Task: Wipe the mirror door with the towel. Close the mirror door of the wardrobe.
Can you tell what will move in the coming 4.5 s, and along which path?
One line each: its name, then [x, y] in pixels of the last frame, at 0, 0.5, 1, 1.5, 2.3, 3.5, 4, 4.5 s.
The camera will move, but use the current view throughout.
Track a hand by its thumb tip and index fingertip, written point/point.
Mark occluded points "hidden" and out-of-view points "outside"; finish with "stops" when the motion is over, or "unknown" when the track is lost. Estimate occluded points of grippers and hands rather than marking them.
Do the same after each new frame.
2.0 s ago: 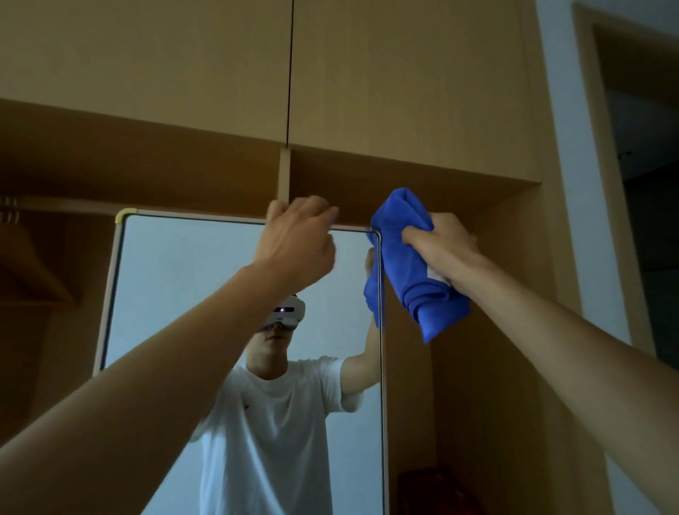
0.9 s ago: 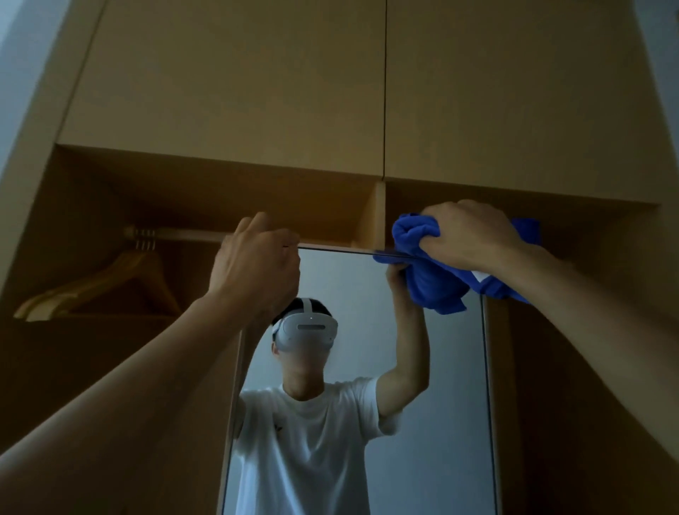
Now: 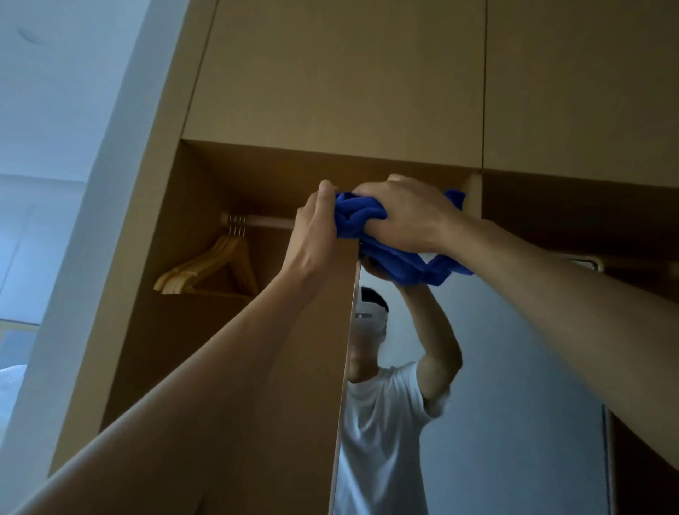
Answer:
blue towel: [395, 240] [432, 321] outside outside outside outside outside outside
wardrobe mirror door: [477, 409] [471, 484] [471, 484] [471, 484] outside [485, 499] [489, 480] [492, 479]
left hand: [326, 180]/[355, 198] [388, 268]/[375, 225] [445, 511]/[425, 434] outside outside outside outside outside
right hand: [360, 215]/[362, 221] [430, 281]/[431, 284] [525, 496]/[524, 512] outside outside outside outside outside

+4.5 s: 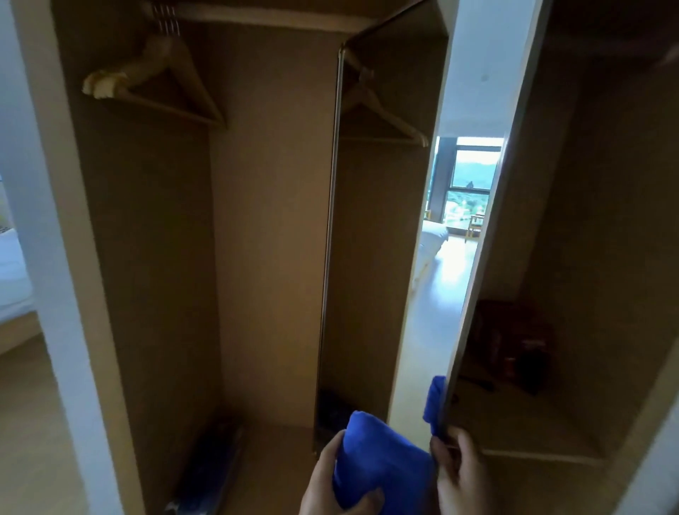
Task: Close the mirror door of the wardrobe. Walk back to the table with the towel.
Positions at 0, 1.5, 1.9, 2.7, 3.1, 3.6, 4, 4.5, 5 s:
blue towel: [384, 469] [339, 514] [348, 487] [349, 424] [351, 407] [348, 411] [357, 448] outside hidden
wardrobe mirror door: [414, 244] [389, 242] [387, 238] [377, 225] [374, 223] [375, 219] [374, 226] [374, 226] hidden
left hand: [375, 509]/[359, 462] outside/[321, 452] [351, 478]/[327, 423] [349, 403]/[328, 369] [349, 384]/[331, 356] [348, 389]/[334, 362] [359, 434]/[345, 400] outside unknown
right hand: [430, 440]/[437, 428] [367, 436]/[372, 426] [367, 416]/[371, 411] [362, 364]/[366, 366] [362, 350]/[367, 363] [363, 351]/[365, 368] [380, 405]/[382, 437] outside unknown

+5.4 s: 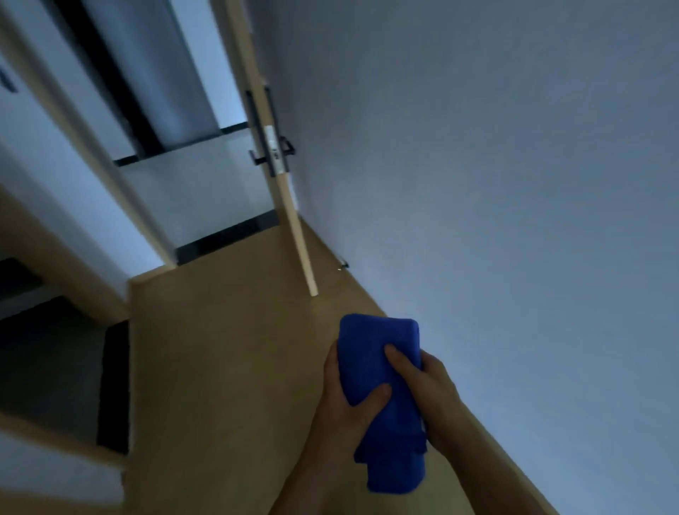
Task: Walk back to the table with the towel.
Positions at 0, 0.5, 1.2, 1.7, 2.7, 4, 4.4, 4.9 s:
blue towel: [383, 397] [541, 439] outside hidden hidden hidden hidden hidden
left hand: [388, 381]/[345, 335] [563, 433]/[536, 356] outside unknown
right hand: [385, 346]/[378, 355] [579, 407]/[563, 412] outside unknown

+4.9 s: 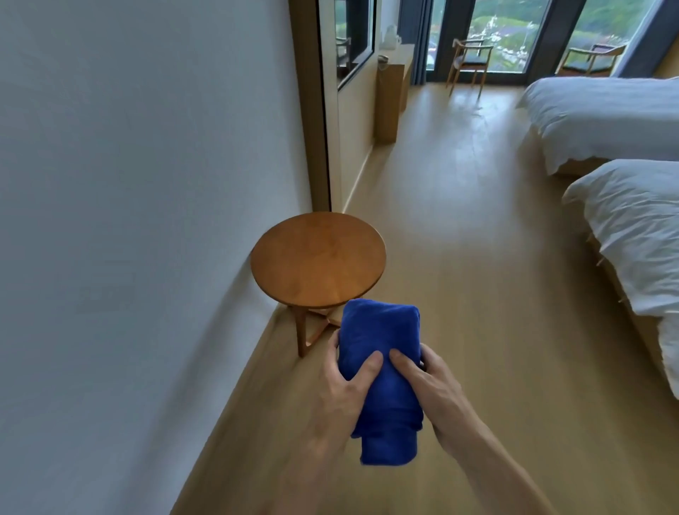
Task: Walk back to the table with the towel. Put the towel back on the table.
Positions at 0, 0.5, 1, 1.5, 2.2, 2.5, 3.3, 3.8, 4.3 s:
blue towel: [383, 379] [395, 280] [367, 213] [346, 187] [323, 187] [321, 190] [332, 201] [331, 235] [322, 248]
left hand: [382, 350]/[351, 327] [391, 260]/[369, 251] [364, 196]/[347, 198] [336, 176]/[324, 180] [300, 185]/[301, 193] [290, 193]/[292, 203] [312, 209]/[293, 204] [321, 248]/[310, 246] [320, 257]/[307, 260]
right hand: [390, 348]/[388, 346] [400, 258]/[396, 261] [369, 198]/[367, 203] [340, 177]/[343, 184] [312, 176]/[308, 177] [312, 166]/[306, 178] [327, 190]/[330, 190] [336, 223]/[321, 221] [330, 235]/[319, 233]

